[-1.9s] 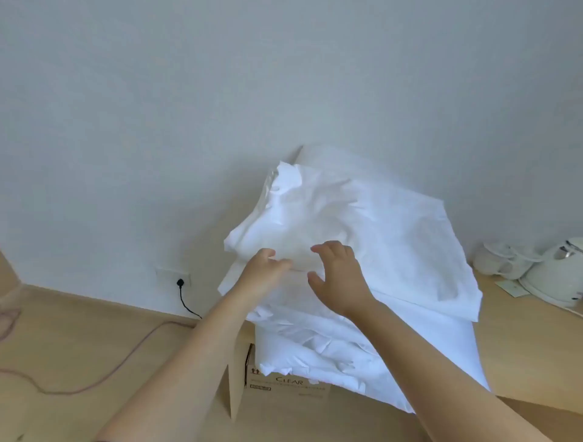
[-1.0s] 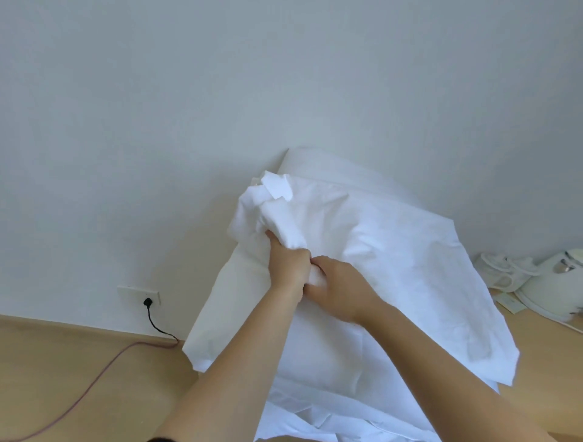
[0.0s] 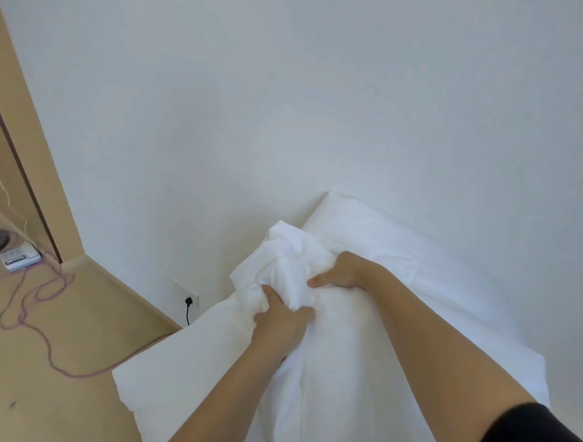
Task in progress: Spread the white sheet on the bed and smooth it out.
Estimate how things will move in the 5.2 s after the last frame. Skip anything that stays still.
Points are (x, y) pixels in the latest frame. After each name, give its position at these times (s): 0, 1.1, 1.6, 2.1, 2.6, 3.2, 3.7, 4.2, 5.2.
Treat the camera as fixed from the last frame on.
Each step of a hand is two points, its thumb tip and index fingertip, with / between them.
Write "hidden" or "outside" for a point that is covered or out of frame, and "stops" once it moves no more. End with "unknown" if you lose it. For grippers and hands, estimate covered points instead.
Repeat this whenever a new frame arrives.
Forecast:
left hand: (311, 306)/(266, 282) outside unknown
right hand: (308, 282)/(330, 278) outside unknown

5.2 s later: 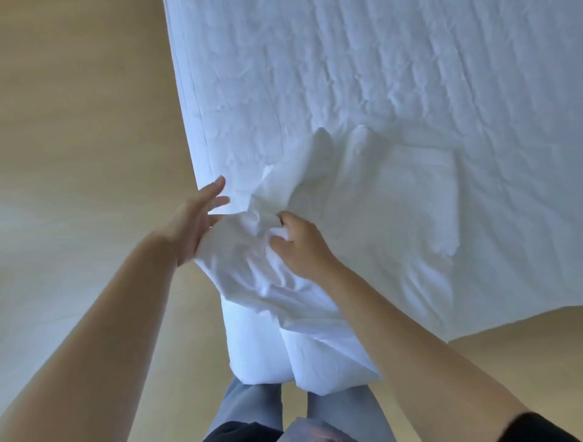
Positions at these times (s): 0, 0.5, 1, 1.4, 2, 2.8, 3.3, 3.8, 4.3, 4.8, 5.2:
white bed sheet: (337, 251) (307, 271) (314, 267) (332, 271) (520, 91) outside (402, 98) (342, 114) (344, 171) (342, 258) (354, 206)
left hand: (225, 183)/(241, 207) (244, 272)/(247, 268) (247, 222)/(236, 227) (287, 244)/(266, 233) (520, 48)/(484, 52) (530, 40)/(540, 20) (259, 46)/(240, 46) (256, 111)/(266, 90) (399, 203)/(369, 188) (350, 363)/(390, 324) (354, 341)/(399, 321)
right hand: (274, 237)/(274, 232) (269, 194)/(317, 185) (248, 247)/(246, 237) (334, 226)/(322, 224) outside (526, 57)/(570, 1) (306, 60)/(312, 31) (296, 107)/(295, 105) (403, 314)/(396, 275) outside (416, 279)/(441, 297)

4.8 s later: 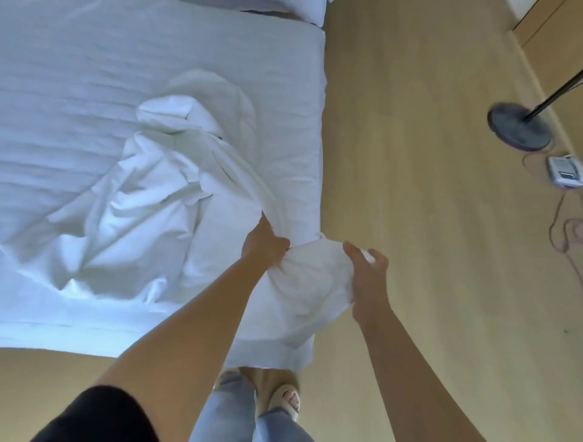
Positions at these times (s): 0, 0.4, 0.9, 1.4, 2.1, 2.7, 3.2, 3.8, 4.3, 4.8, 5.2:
white bed sheet: (205, 219) (184, 205) (187, 197) (254, 150) (282, 147) (269, 154) (248, 149) (255, 148) (258, 162) (179, 95) (166, 126)
left hand: (283, 241)/(271, 209) (275, 236)/(275, 204) (203, 169)/(206, 160) (248, 74)/(220, 93) (285, 104)/(262, 88) (253, 101)/(232, 92) (242, 115)/(247, 111) (251, 98)/(248, 110) (245, 115)/(239, 117) (92, 20)/(78, 9) (139, 74)/(130, 79)
right hand: (342, 242)/(358, 247) (245, 181)/(268, 174) (215, 160)/(228, 153) (302, 89)/(302, 86) (296, 101)/(310, 109) (299, 114)/(307, 103) (237, 90)/(244, 103) (252, 96)/(258, 101) (257, 116)/(266, 114) (201, 27)/(200, 28) (169, 64)/(167, 65)

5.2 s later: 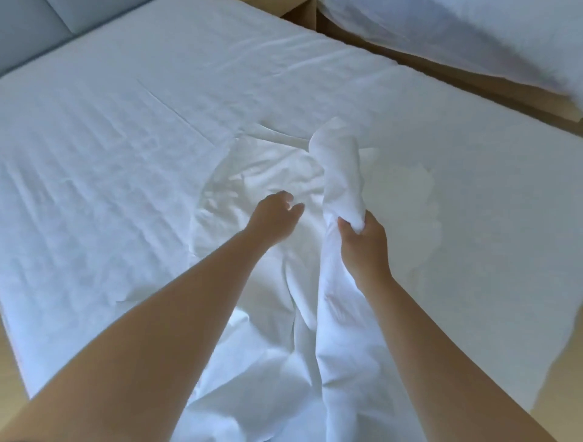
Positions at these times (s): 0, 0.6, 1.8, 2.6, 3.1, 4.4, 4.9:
white bed sheet: (287, 301) (304, 286) (383, 330) (244, 250) (276, 297) (276, 297) (290, 305)
left hand: (300, 202)/(290, 195) (515, 367)/(499, 321) (155, 320)/(156, 316) outside (56, 280)/(76, 265) (70, 202)/(82, 192) (131, 152)/(130, 160)
right hand: (343, 215)/(340, 215) outside (156, 328)/(203, 315) outside/(6, 146) (86, 284)/(113, 274) (77, 220)/(103, 203) (118, 158)/(135, 151)

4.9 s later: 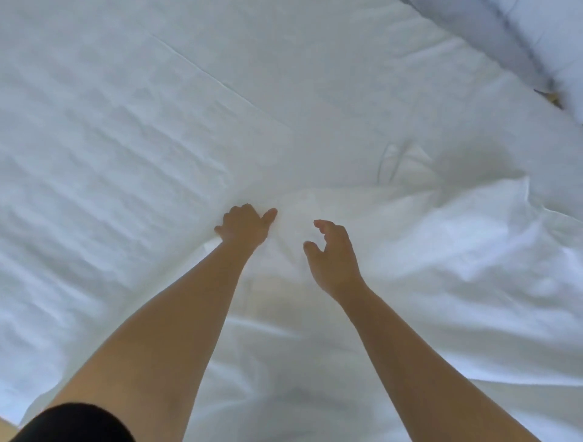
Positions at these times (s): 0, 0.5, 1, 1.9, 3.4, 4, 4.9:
white bed sheet: (378, 319) (373, 336) (374, 352) (399, 366) (404, 361) (394, 342) (373, 319)
left hand: (271, 208)/(249, 212) (294, 291)/(311, 285) (375, 286)/(360, 295) (404, 298)/(399, 296) (447, 360)/(441, 357) (565, 426)/(485, 335) outside/(485, 428)
right hand: (309, 240)/(314, 219) (363, 234)/(360, 235) (406, 259)/(408, 263) (404, 309)/(461, 305) (461, 407)/(447, 387) outside/(441, 401) outside

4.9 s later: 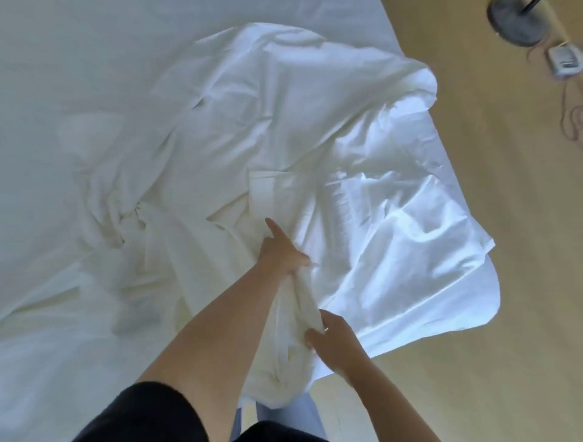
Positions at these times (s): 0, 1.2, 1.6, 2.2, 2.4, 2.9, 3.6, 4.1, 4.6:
white bed sheet: (264, 214) (301, 210) (303, 209) (302, 212) (300, 214) (305, 214) (271, 220) outside outside
left hand: (309, 258)/(266, 216) (368, 234)/(363, 237) (313, 219)/(324, 229) (354, 282)/(377, 266) (350, 304)/(376, 287) (373, 263)/(370, 248) (259, 249)/(236, 246) outside outside
right hand: (305, 334)/(296, 327) (351, 257)/(350, 274) (423, 279)/(406, 282) (395, 244)/(408, 252) (397, 268)/(400, 264) (370, 300)/(363, 299) (340, 211)/(344, 188) outside outside

